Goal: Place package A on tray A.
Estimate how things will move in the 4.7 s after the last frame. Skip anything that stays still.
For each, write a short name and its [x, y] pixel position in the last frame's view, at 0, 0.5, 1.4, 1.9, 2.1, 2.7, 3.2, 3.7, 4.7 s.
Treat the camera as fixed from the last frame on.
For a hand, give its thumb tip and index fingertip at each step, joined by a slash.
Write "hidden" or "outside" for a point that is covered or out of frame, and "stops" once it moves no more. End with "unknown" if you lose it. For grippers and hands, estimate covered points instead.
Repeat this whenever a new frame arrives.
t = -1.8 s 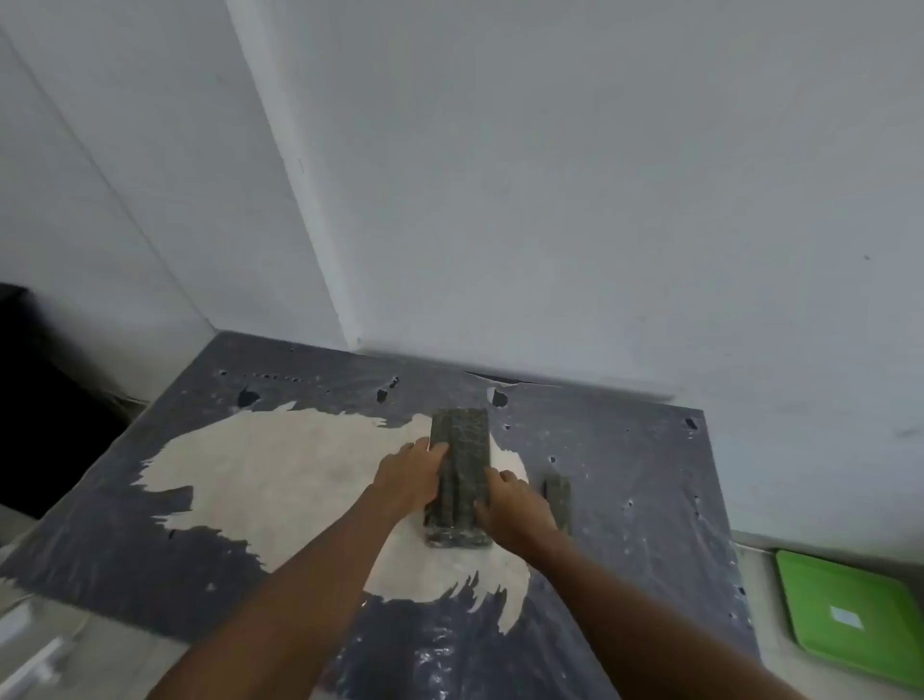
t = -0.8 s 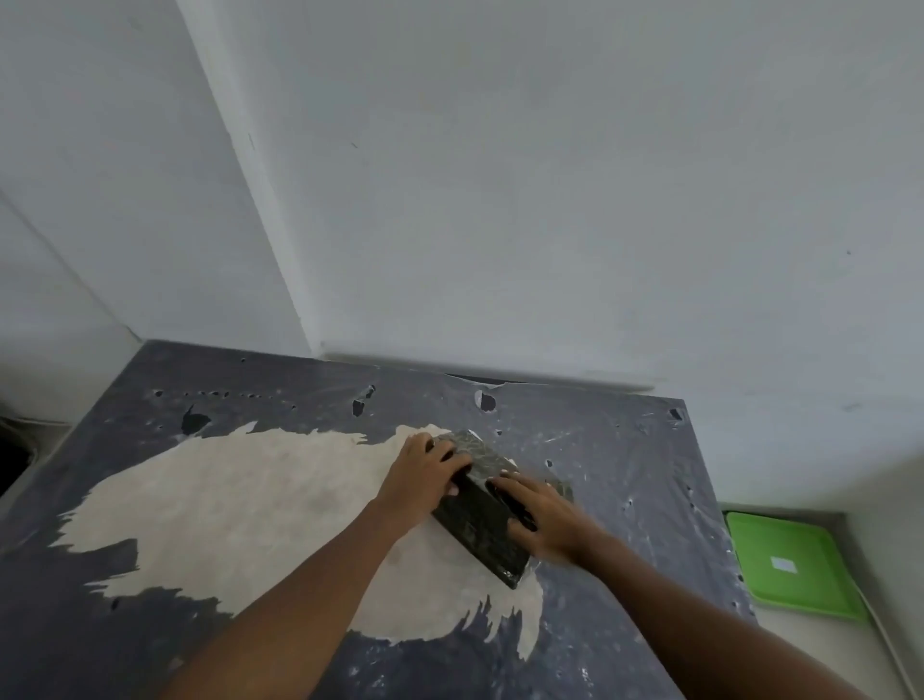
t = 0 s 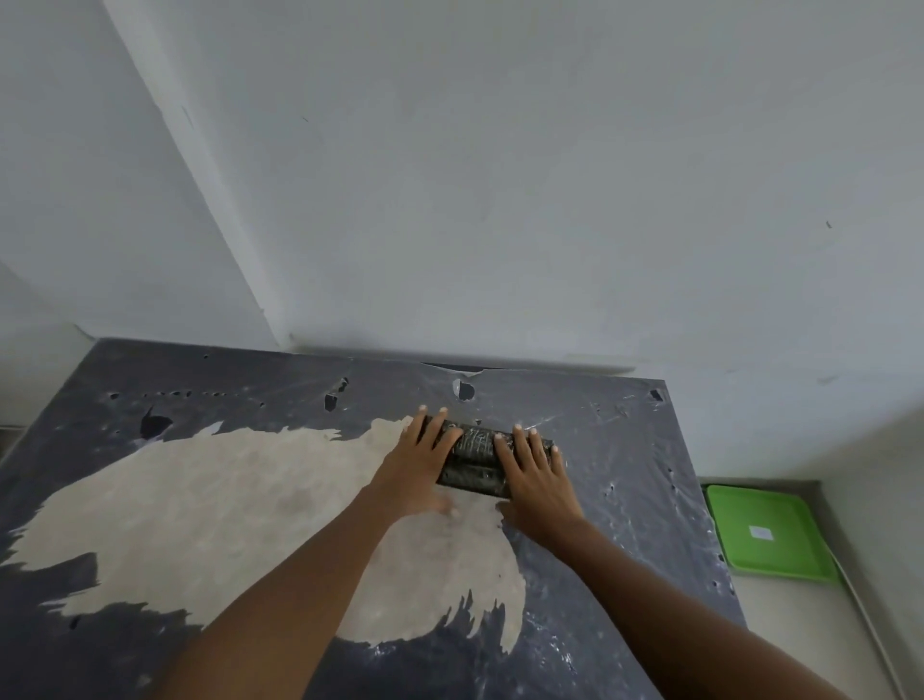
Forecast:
large black wrapped package labeled A: [476, 459] [450, 472] [458, 498] [450, 508] [452, 488] [529, 385] [603, 461] [712, 573] outside
left hand: [455, 506]/[452, 436] [417, 476]/[428, 434] [431, 549]/[431, 446] [417, 557]/[409, 464] [417, 544]/[409, 455] [489, 452]/[475, 346] [575, 532]/[554, 393] [663, 647]/[636, 500] outside
right hand: [496, 501]/[502, 436] [506, 466]/[493, 432] [474, 535]/[489, 460] [479, 553]/[487, 462] [484, 536]/[488, 438] [564, 448]/[585, 326] [646, 528]/[645, 407] [770, 673]/[803, 518] outside

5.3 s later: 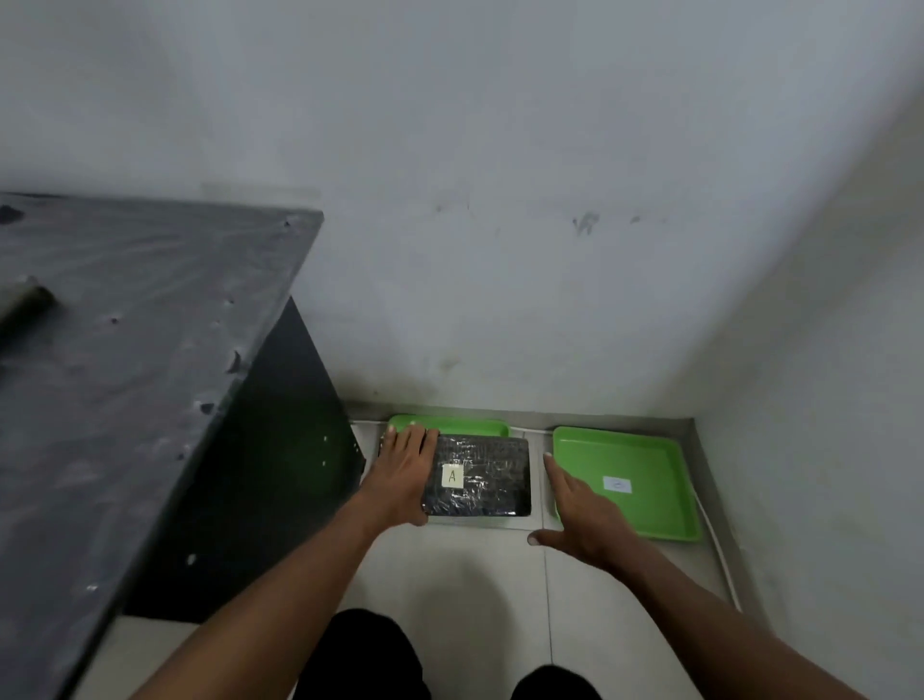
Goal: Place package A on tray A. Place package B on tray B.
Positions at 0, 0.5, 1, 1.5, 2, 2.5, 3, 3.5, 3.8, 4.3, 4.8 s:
large black wrapped package labeled A: [469, 475] [466, 488] [464, 449] [453, 437] stops
left hand: [431, 516]/[435, 430] [442, 525]/[440, 455] [441, 483]/[439, 416] [431, 459]/[433, 408] [430, 455]/[436, 416] [426, 456]/[433, 413] [436, 450]/[444, 412] [439, 408]/[453, 354] [324, 353]/[342, 282] outside outside
right hand: [527, 537]/[550, 450] [501, 547]/[518, 482] [492, 512]/[511, 462] [473, 530]/[477, 496] [475, 532]/[480, 503] [477, 529]/[481, 501] [479, 481]/[486, 450] [512, 403]/[520, 356] [453, 326]/[458, 259] [35, 295]/[73, 236] outside

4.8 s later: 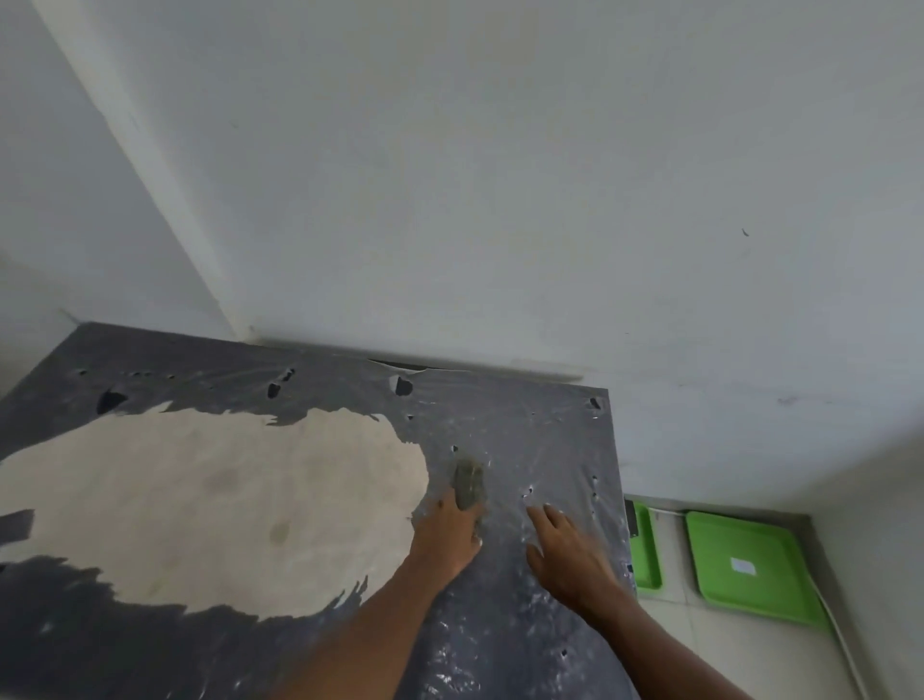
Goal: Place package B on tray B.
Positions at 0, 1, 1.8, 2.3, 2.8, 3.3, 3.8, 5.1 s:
small narrow black package labeled B: [468, 491] [485, 423] [500, 398] [492, 410] [502, 429] [631, 485] [880, 562] [778, 575]
left hand: [482, 534]/[483, 499] [463, 422]/[469, 415] [508, 419]/[492, 395] [491, 409]/[500, 382] [493, 421]/[496, 413] [569, 467]/[569, 471] [837, 559]/[829, 528] [736, 573]/[739, 547]
right hand: [533, 541]/[531, 504] [518, 450]/[519, 396] [505, 438]/[523, 404] [530, 423]/[517, 376] [522, 449]/[520, 420] [672, 508]/[657, 469] outside [808, 590]/[797, 566]

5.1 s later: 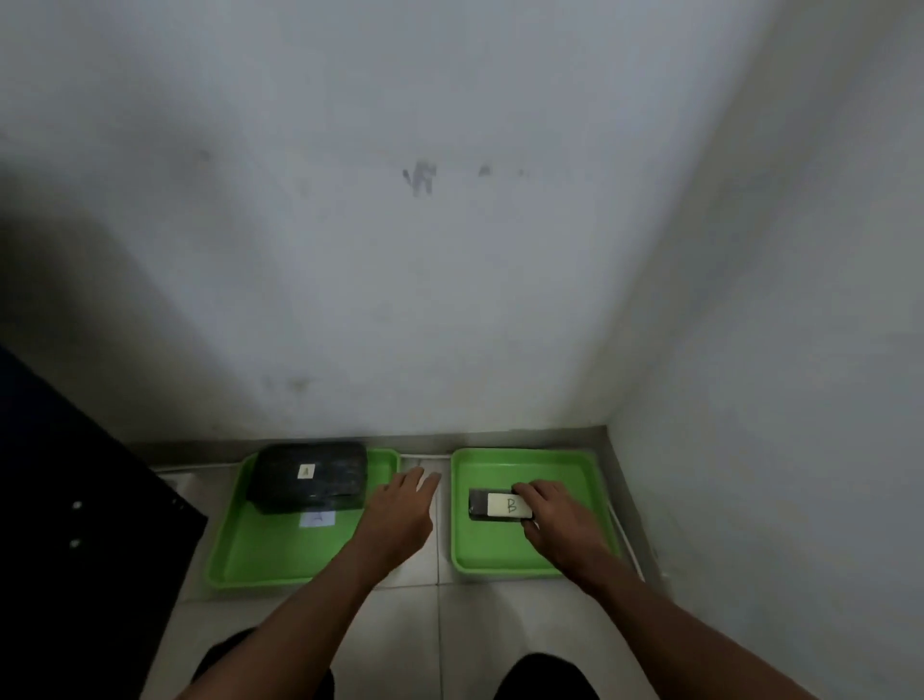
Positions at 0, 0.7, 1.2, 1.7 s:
small narrow black package labeled B: [504, 505] [519, 506] [512, 484] [513, 480]
left hand: [417, 514]/[432, 471] [457, 521]/[461, 488] stops
right hand: [527, 518]/[516, 484] [536, 514]/[527, 493] [530, 489]/[519, 470] [531, 491]/[526, 461]

